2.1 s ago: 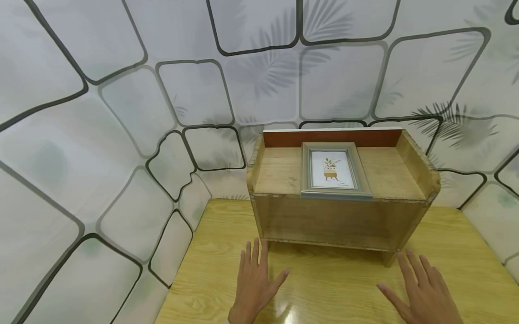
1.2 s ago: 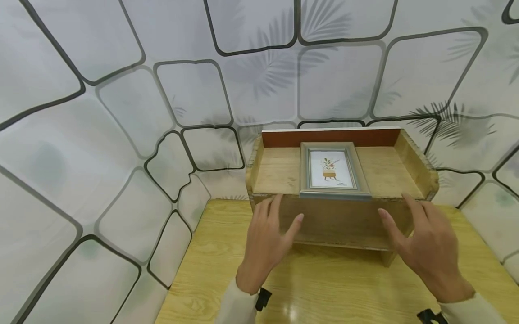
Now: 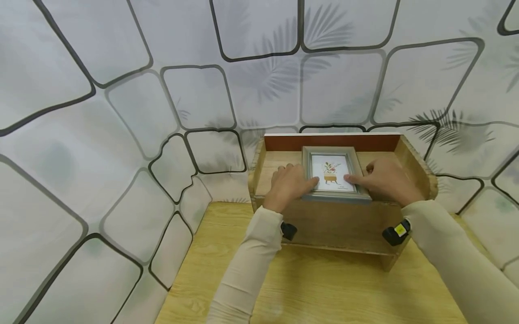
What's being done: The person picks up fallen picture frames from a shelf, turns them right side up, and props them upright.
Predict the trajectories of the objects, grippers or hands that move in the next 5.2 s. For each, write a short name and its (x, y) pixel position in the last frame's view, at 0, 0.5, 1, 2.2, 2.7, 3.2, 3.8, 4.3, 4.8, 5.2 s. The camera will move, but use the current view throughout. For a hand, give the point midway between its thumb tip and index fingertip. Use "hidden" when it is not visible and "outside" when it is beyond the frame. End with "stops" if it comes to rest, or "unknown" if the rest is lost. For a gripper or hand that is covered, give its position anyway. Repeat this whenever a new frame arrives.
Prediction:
silver picture frame with plant print: (332, 173) (331, 172) (333, 169) (339, 137) stops
left hand: (309, 185) (305, 184) (307, 179) (308, 144) (309, 146) (311, 149) (311, 150) (311, 150) (312, 152) (314, 154)
right hand: (359, 180) (352, 179) (349, 171) (364, 139) (366, 141) (368, 142) (360, 103) (324, 108) stops

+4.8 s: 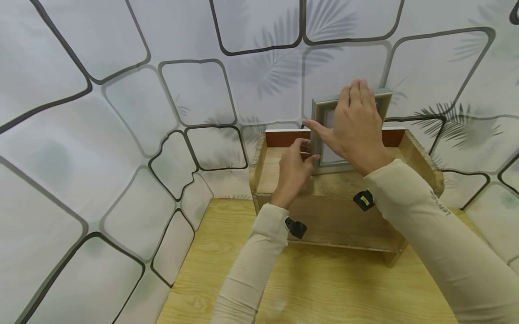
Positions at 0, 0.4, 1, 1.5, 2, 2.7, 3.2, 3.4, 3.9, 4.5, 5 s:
left hand: (314, 149) (316, 151) (319, 154) (322, 155) (326, 157) (323, 155) (327, 160) (330, 164) (336, 166) (319, 162) (307, 162)
right hand: (326, 106) (327, 107) (329, 108) (330, 109) (332, 108) (336, 108) (340, 107) (341, 108) (341, 109) (334, 109) (319, 111)

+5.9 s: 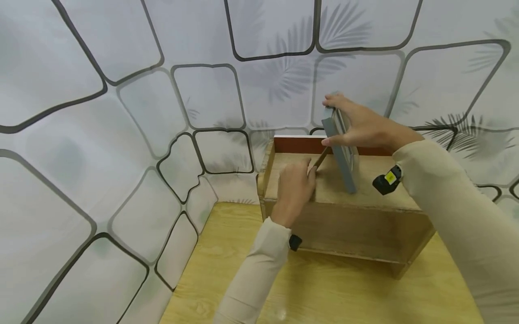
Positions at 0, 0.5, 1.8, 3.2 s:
left hand: (315, 166) (347, 169) (338, 171) (323, 161)
right hand: (322, 120) (340, 84) (346, 98) (366, 97)

